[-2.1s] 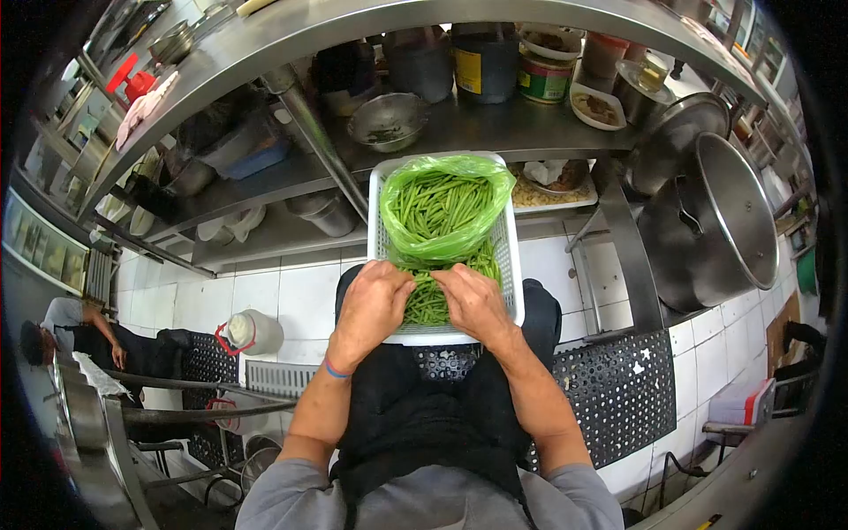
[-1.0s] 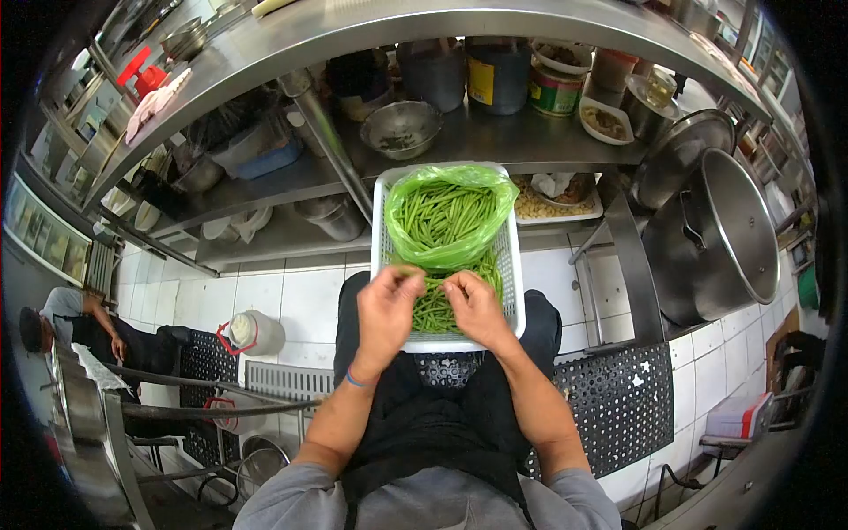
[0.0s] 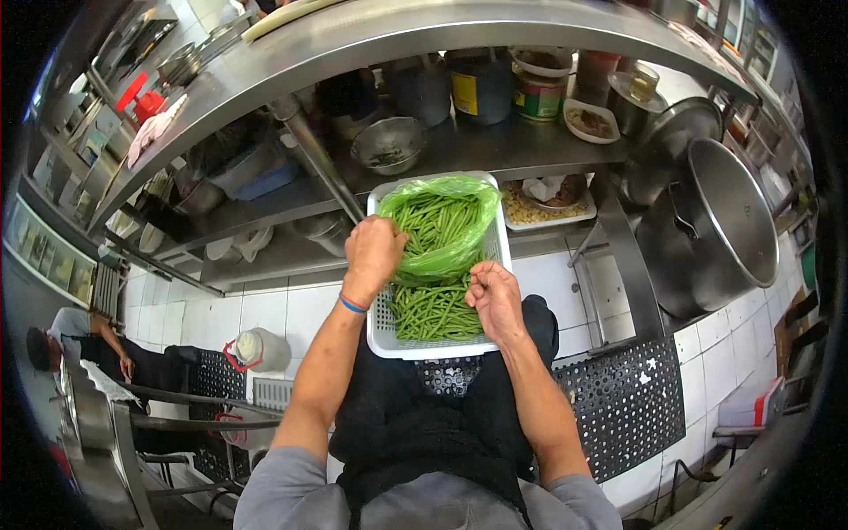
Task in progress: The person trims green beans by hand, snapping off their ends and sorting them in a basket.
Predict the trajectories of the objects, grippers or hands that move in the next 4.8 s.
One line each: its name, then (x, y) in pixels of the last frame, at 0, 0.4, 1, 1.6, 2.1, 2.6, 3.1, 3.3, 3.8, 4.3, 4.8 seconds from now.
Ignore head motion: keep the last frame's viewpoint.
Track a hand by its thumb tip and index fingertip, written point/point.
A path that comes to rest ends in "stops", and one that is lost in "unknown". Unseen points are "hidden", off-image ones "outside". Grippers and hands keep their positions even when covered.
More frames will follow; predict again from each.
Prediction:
green bean: hidden (379, 216) (416, 285) (438, 290) (397, 283) (403, 289) (402, 283) hidden hidden hidden hidden
left hand: (405, 237)/(393, 238) (366, 221)/(364, 221) (381, 299)/(380, 298) (426, 306)/(423, 309) (397, 282)/(401, 280) (403, 287)/(406, 282) (402, 289)/(398, 282) (403, 238)/(395, 236) (392, 230)/(384, 229) (419, 296)/(414, 291) (408, 292)/(408, 293)
right hand: (480, 275)/(476, 271) (478, 275)/(473, 271) (453, 280)/(451, 274) (454, 283)/(453, 283) (442, 288)/(432, 296) (436, 297)/(437, 302) (469, 274)/(461, 268) (471, 279)/(463, 272) (465, 275)/(455, 271) (446, 278)/(441, 269) (434, 296)/(435, 292)

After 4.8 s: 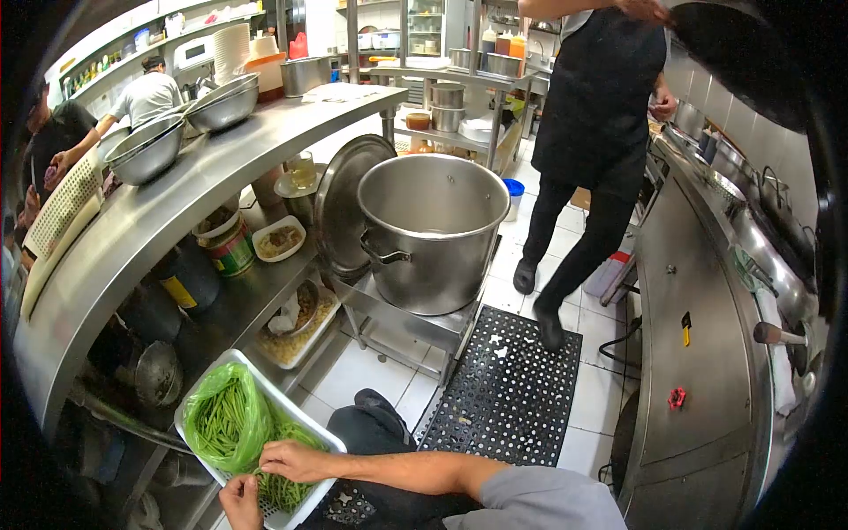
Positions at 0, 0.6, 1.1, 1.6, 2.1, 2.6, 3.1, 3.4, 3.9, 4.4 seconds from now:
green bean: (257, 474) (259, 476) (257, 475) (276, 469) (221, 473) (246, 470) (262, 483) hidden hidden hidden
left hand: (250, 480)/(253, 480) (263, 482)/(269, 486) (257, 480)/(265, 484) (276, 473)/(281, 479) (223, 473)/(221, 469) (237, 474)/(234, 471) (271, 490)/(259, 483) (234, 464)/(225, 460) (216, 406)/(212, 402) (240, 482)/(237, 479)
right hand: (265, 469)/(265, 465) (272, 468)/(275, 466) (270, 470)/(267, 467) (271, 456)/(272, 456) (271, 455)/(264, 458) (264, 468)/(268, 474) (269, 442)/(270, 447) (273, 431)/(267, 430) (272, 426)/(269, 431) (269, 432)/(268, 439)

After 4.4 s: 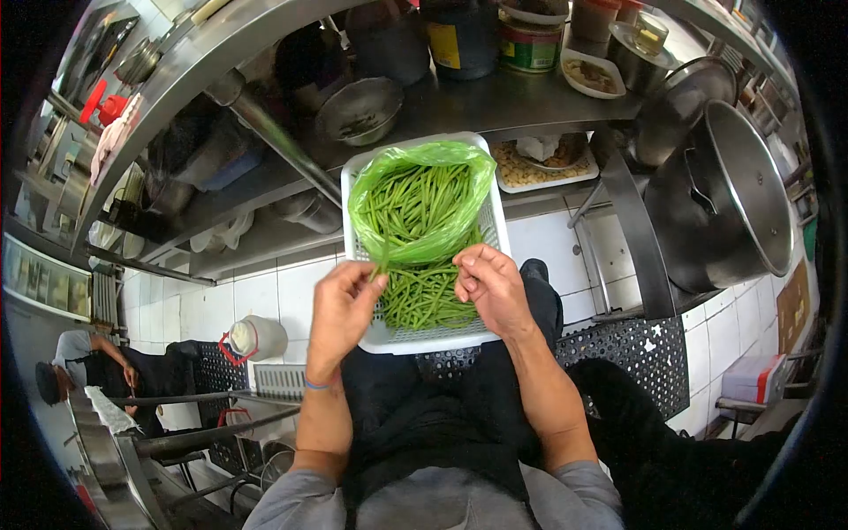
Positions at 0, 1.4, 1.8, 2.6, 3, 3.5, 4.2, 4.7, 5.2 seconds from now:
green beans, small bunch: (383, 262) (398, 268) (405, 283) (366, 289) (386, 290) (409, 296) (371, 272) (371, 278) (387, 283)
left hand: (380, 281)/(377, 275) (416, 274)/(403, 273) (410, 287)/(399, 282) (390, 284)/(399, 286) (390, 300)/(389, 291) (402, 304)/(405, 304) (339, 250)/(347, 243) (362, 273)/(369, 261) (370, 277)/(373, 263)
right hand: (468, 256)/(461, 262) (432, 276)/(433, 271) (436, 275)/(434, 271) (421, 298)/(420, 295) (430, 276)/(429, 267) (423, 292)/(421, 285) (421, 291)/(406, 295) (415, 302)/(411, 312) (419, 295)/(418, 296)

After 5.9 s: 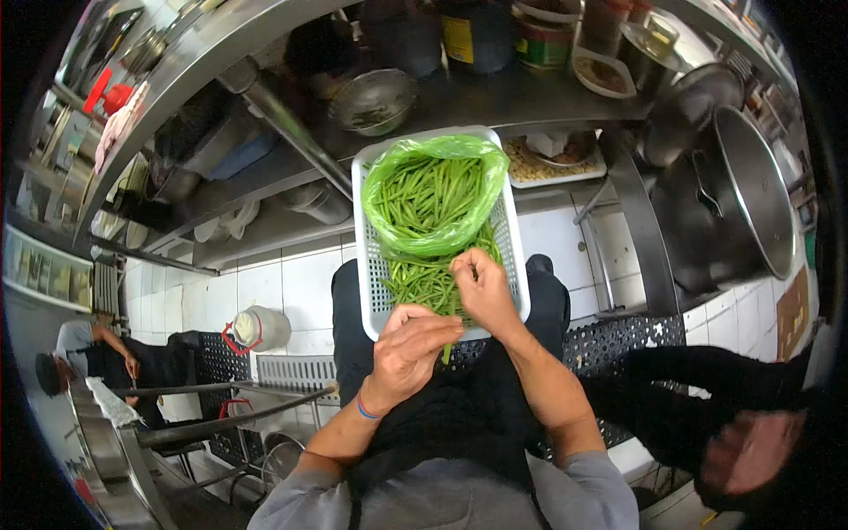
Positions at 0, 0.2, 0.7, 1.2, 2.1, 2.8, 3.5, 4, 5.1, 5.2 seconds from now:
white plastic basket: (439, 236) (439, 236) (443, 237) (450, 247) (440, 244) (426, 238) (421, 236) (413, 227) stops
green plastic bag of beans: (433, 195) (433, 195) (432, 193) (456, 198) (441, 196) (404, 192) (416, 201) (416, 205) (409, 194) (409, 194)
left hand: (444, 333)/(458, 330) (425, 292)/(427, 276) (372, 237)/(363, 235) (371, 225)/(372, 223) (361, 240)/(360, 238) (338, 238)/(331, 231) (352, 238)/(348, 239) (346, 244)/(332, 224) (405, 262)/(408, 263) (411, 269)/(413, 273)
right hand: (459, 262)/(456, 268) (491, 249)/(486, 252) (526, 210)/(523, 216) (522, 241)/(531, 245) (515, 228)/(523, 229) (502, 229)/(504, 221) (491, 227)/(501, 229) (484, 210)/(504, 214) (452, 248)/(448, 235) (445, 261)/(435, 241)

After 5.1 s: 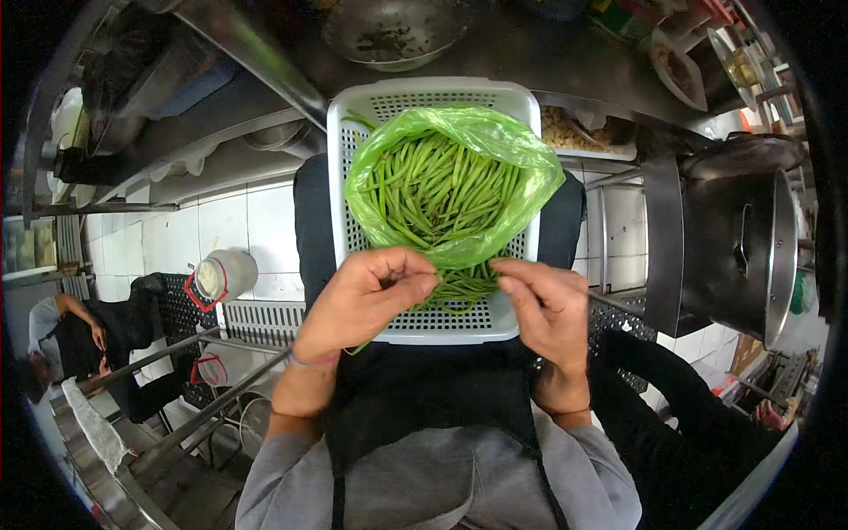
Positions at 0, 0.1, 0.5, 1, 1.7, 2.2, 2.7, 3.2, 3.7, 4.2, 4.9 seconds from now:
green beans, small bunch: (431, 282) (441, 290) (448, 292) (393, 321) (446, 300) (414, 316) (430, 302) (400, 357) hidden hidden hidden
left hand: (432, 285)/(434, 282) (438, 292)/(438, 293) (445, 301)/(444, 300) (410, 267)/(410, 259) (440, 309)/(435, 301) (404, 264)/(404, 253) (405, 305)/(402, 292) (378, 359)/(374, 353) (414, 180)/(402, 159) (416, 175)/(407, 167) (347, 262)/(335, 253)
right hand: (500, 278)/(498, 260) (486, 290)/(479, 264) (474, 293)/(463, 283) (484, 288)/(474, 281) (457, 307)/(462, 303) (482, 296)/(479, 295) (447, 310)/(444, 320) (507, 273)/(493, 284) (511, 288)/(500, 290) (513, 283)/(500, 288) (488, 277)/(485, 255)

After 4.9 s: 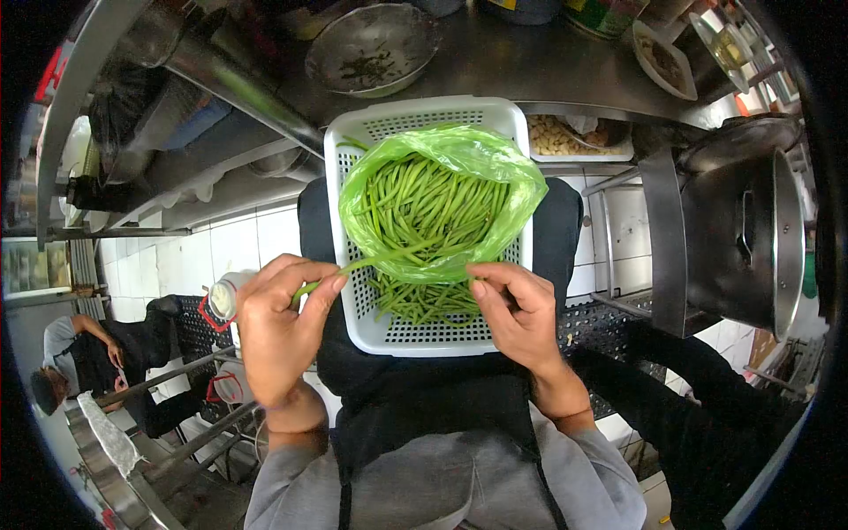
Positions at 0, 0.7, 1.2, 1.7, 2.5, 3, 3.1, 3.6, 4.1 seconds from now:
green beans, small bunch: (355, 266) (401, 359) (413, 343) (458, 349) (449, 377) hidden hidden hidden hidden
left hand: (339, 279)/(328, 272) (347, 351)/(388, 356) (430, 331)/(421, 354) (474, 355)/(467, 368) (445, 395)/(464, 375) (429, 341)/(414, 293) (412, 317)/(398, 277) (391, 250)/(412, 232) (364, 206)/(358, 195)
right hand: (475, 288)/(471, 267) (454, 326)/(454, 314) (453, 311)/(456, 301) (471, 278)/(467, 270) (457, 289)/(451, 302) (551, 260)/(534, 283) (555, 265)/(538, 288) (547, 272)/(543, 310) (528, 273)/(528, 308)

